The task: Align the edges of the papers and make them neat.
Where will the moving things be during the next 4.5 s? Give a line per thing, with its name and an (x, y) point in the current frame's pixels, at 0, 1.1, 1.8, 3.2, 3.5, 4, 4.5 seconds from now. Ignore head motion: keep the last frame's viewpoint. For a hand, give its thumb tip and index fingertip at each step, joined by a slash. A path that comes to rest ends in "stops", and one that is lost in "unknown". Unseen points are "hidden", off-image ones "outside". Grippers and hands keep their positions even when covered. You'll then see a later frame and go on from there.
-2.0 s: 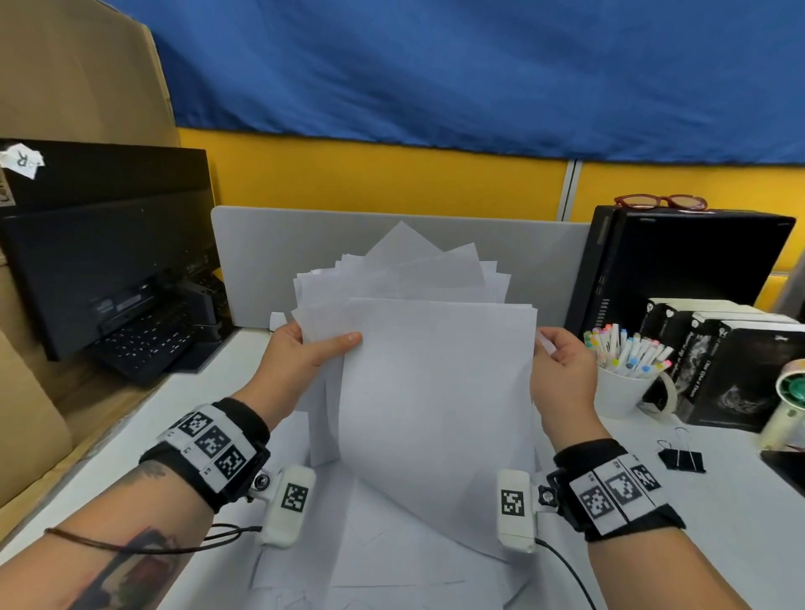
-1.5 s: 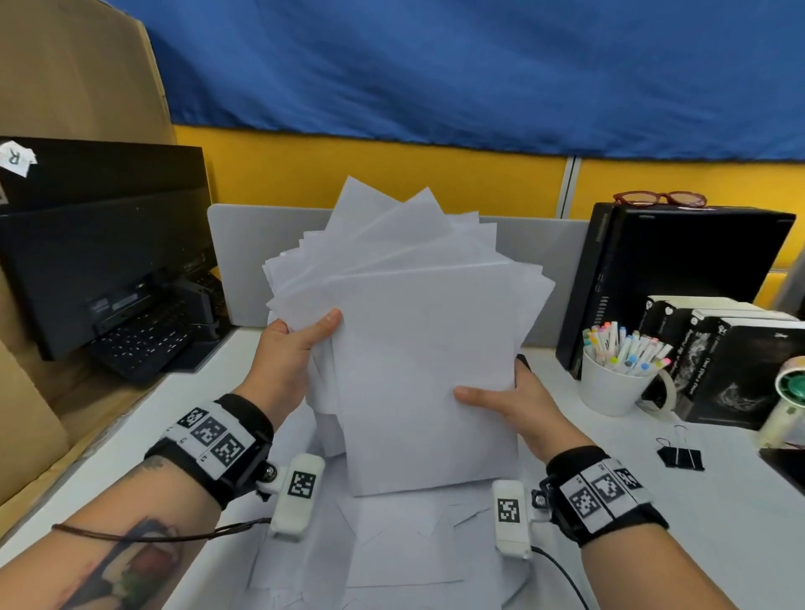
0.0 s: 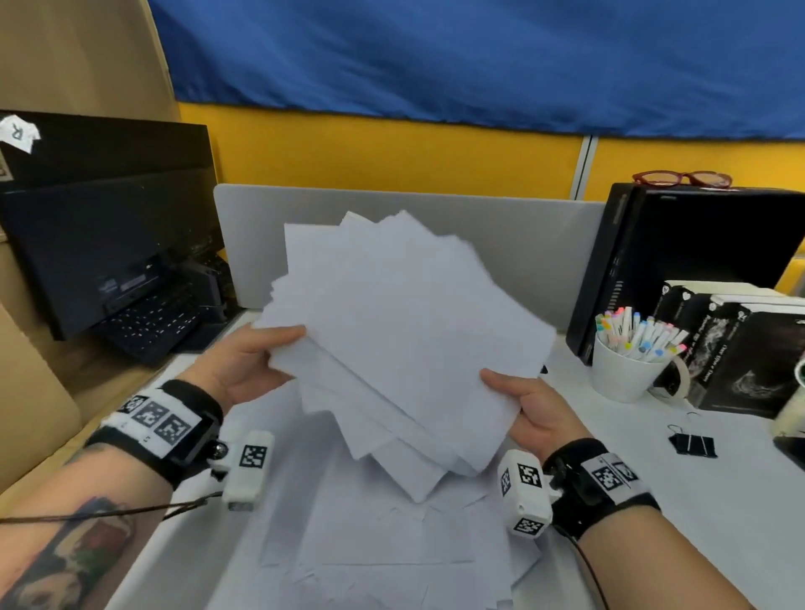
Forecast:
stack of white papers: (405, 346) (424, 331) (416, 349) (411, 388) (398, 387) (398, 395) (377, 354)
left hand: (317, 324)/(337, 309) (290, 289)/(316, 288) (339, 346)/(313, 298) (350, 387)/(342, 348) (343, 371)/(342, 275) (324, 345)/(314, 304) (309, 349)/(320, 353)
right hand: (480, 378)/(472, 359) (497, 360)/(504, 326) (505, 338)/(518, 310) (467, 387)/(477, 356) (460, 378)/(486, 282) (471, 372)/(478, 321) (429, 342)/(442, 321)

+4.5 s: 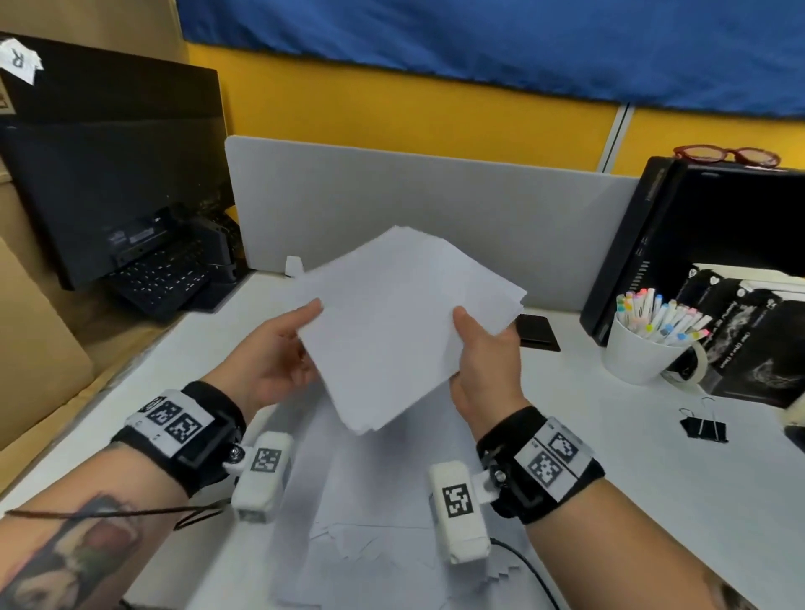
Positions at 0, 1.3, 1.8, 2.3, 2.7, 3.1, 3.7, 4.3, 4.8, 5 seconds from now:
stack of white papers: (396, 321) (409, 356) (399, 311) (349, 404) (344, 403) (334, 376) (379, 267) (367, 268) (349, 280) (342, 280)
left hand: (326, 312)/(337, 318) (275, 403)/(278, 386) (281, 375)/(282, 382) (301, 401)/(297, 387) (285, 390)/(287, 382) (289, 369)/(288, 353) (320, 306)/(309, 260) (314, 294)/(304, 253) (322, 300)/(309, 256) (321, 300)/(306, 253)
right hand: (452, 312)/(465, 291) (497, 344)/(503, 320) (488, 325)/(492, 305) (436, 359)/(441, 361) (449, 414)/(457, 406) (414, 377)/(449, 400) (472, 284)/(469, 265) (490, 242)/(513, 211) (352, 176)/(349, 145) (340, 159)/(334, 91)

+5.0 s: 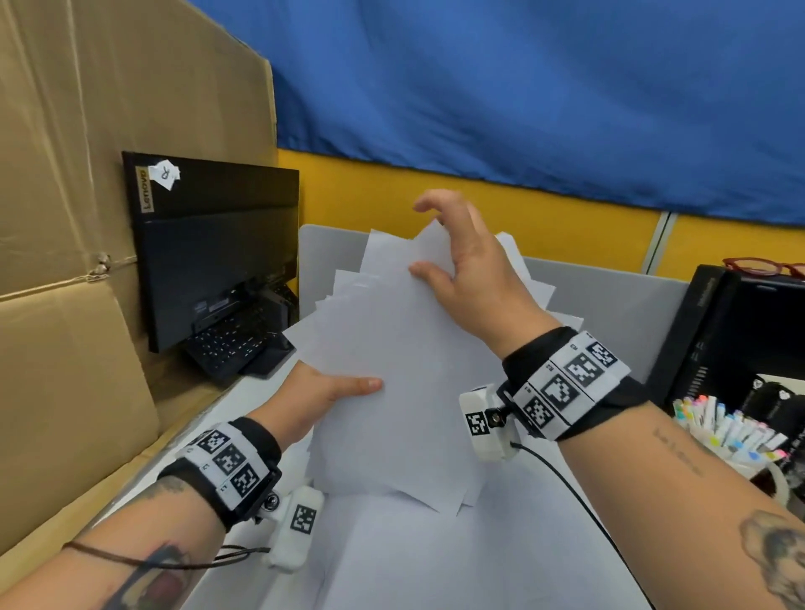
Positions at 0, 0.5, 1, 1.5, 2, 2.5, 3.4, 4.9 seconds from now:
stack of white papers: (402, 371) (401, 377) (392, 383) (402, 373) (406, 378) (403, 385) (403, 397) (404, 403)
left hand: (380, 388)/(368, 339) (378, 389)/(365, 345) (370, 387)/(360, 345) (370, 379)/(361, 350) (363, 374)/(360, 348) (363, 377)/(362, 349) (354, 371)/(352, 344) (360, 364)/(353, 331)
right hand: (414, 268)/(416, 216) (417, 303)/(411, 300) (351, 276)/(358, 236) (470, 206)/(466, 217) (445, 256)/(440, 220) (440, 245)/(437, 251) (504, 353)/(492, 356) (532, 352)/(532, 345)

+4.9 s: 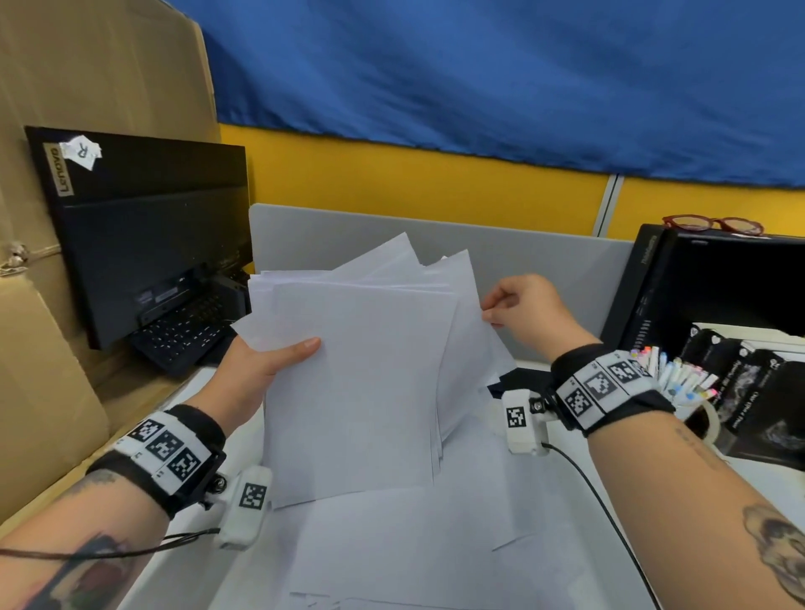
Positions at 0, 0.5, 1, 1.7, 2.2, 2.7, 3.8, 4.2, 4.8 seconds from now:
stack of white papers: (365, 377) (365, 380) (359, 379) (355, 384) (360, 385) (363, 388) (382, 321) (377, 355) (374, 371)
left hand: (316, 342)/(308, 310) (312, 341)/(307, 307) (312, 343)/(308, 307) (312, 344)/(313, 311) (309, 347)/(310, 312) (319, 352)/(318, 315) (306, 263)/(308, 250) (348, 369)/(333, 340) (356, 314)/(367, 231)
right hand: (488, 317)/(487, 310) (482, 242)/(470, 239) (440, 223)/(429, 211) (396, 243)/(358, 238) (477, 311)/(463, 296) (399, 231)/(385, 232) (441, 294)/(450, 276) (422, 378)/(427, 353) (416, 311)/(406, 254)

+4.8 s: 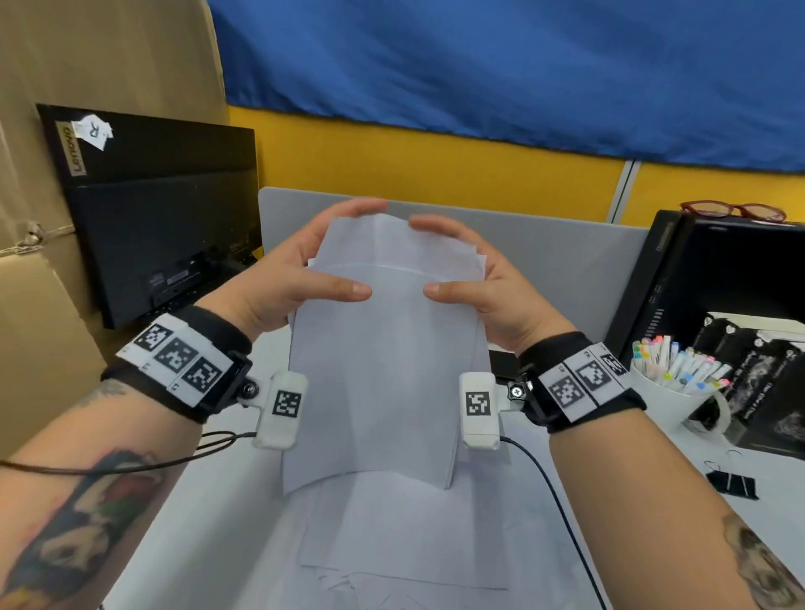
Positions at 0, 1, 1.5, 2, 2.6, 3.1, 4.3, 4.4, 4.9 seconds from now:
stack of white papers: (384, 352) (390, 337) (413, 334) (407, 348) (399, 370) (412, 365) (423, 377) (420, 377) (551, 373)
left hand: (367, 295)/(379, 211) (339, 301)/(319, 263) (380, 329)/(359, 289) (408, 299)/(401, 210) (363, 364)/(359, 338) (356, 338)/(364, 334) (404, 292)/(362, 282) (392, 287)/(360, 279) (448, 545)/(431, 437)
right hand: (426, 293)/(417, 236) (437, 312)/(440, 306) (466, 294)/(474, 283) (434, 305)/(436, 228) (446, 347)/(446, 341) (517, 334)/(461, 338) (452, 401)/(453, 366) (448, 410)/(451, 382) (568, 392)/(569, 382)

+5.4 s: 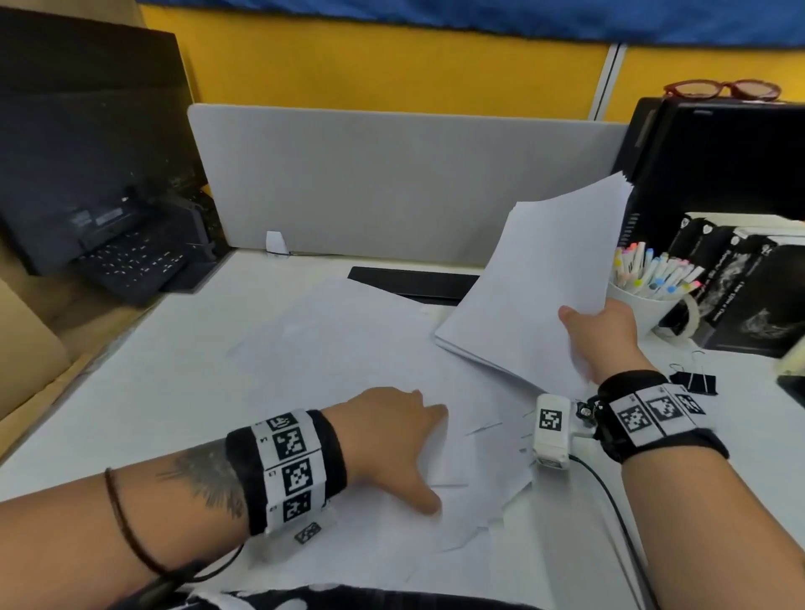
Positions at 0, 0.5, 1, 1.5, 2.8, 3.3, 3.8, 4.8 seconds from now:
stack of white papers: (543, 287) (544, 292) (481, 352) (491, 364) (482, 357) (479, 366) (524, 303) (427, 311)
white paper sheet: (409, 409) (389, 335) (442, 315) hidden hidden hidden hidden hidden
white paper sheet: hidden (405, 418) (405, 418) (391, 469) (435, 312) hidden hidden hidden
white paper sheet: (308, 346) (308, 346) (308, 346) (308, 346) (308, 346) (308, 346) (324, 359) (278, 388)
left hand: (435, 505)/(434, 414) (366, 324)/(387, 289) (469, 346)/(470, 362) (453, 491)/(449, 360) (499, 319)/(458, 336) (477, 370)/(451, 356) (321, 344)/(251, 335) (264, 347)/(229, 358)
right hand: (561, 305)/(568, 299) (565, 313)/(570, 302) (521, 347)/(522, 348) (529, 369)/(531, 353) (521, 359)/(518, 344) (526, 369)/(523, 348) (562, 311)/(565, 284) (462, 325)/(468, 307)

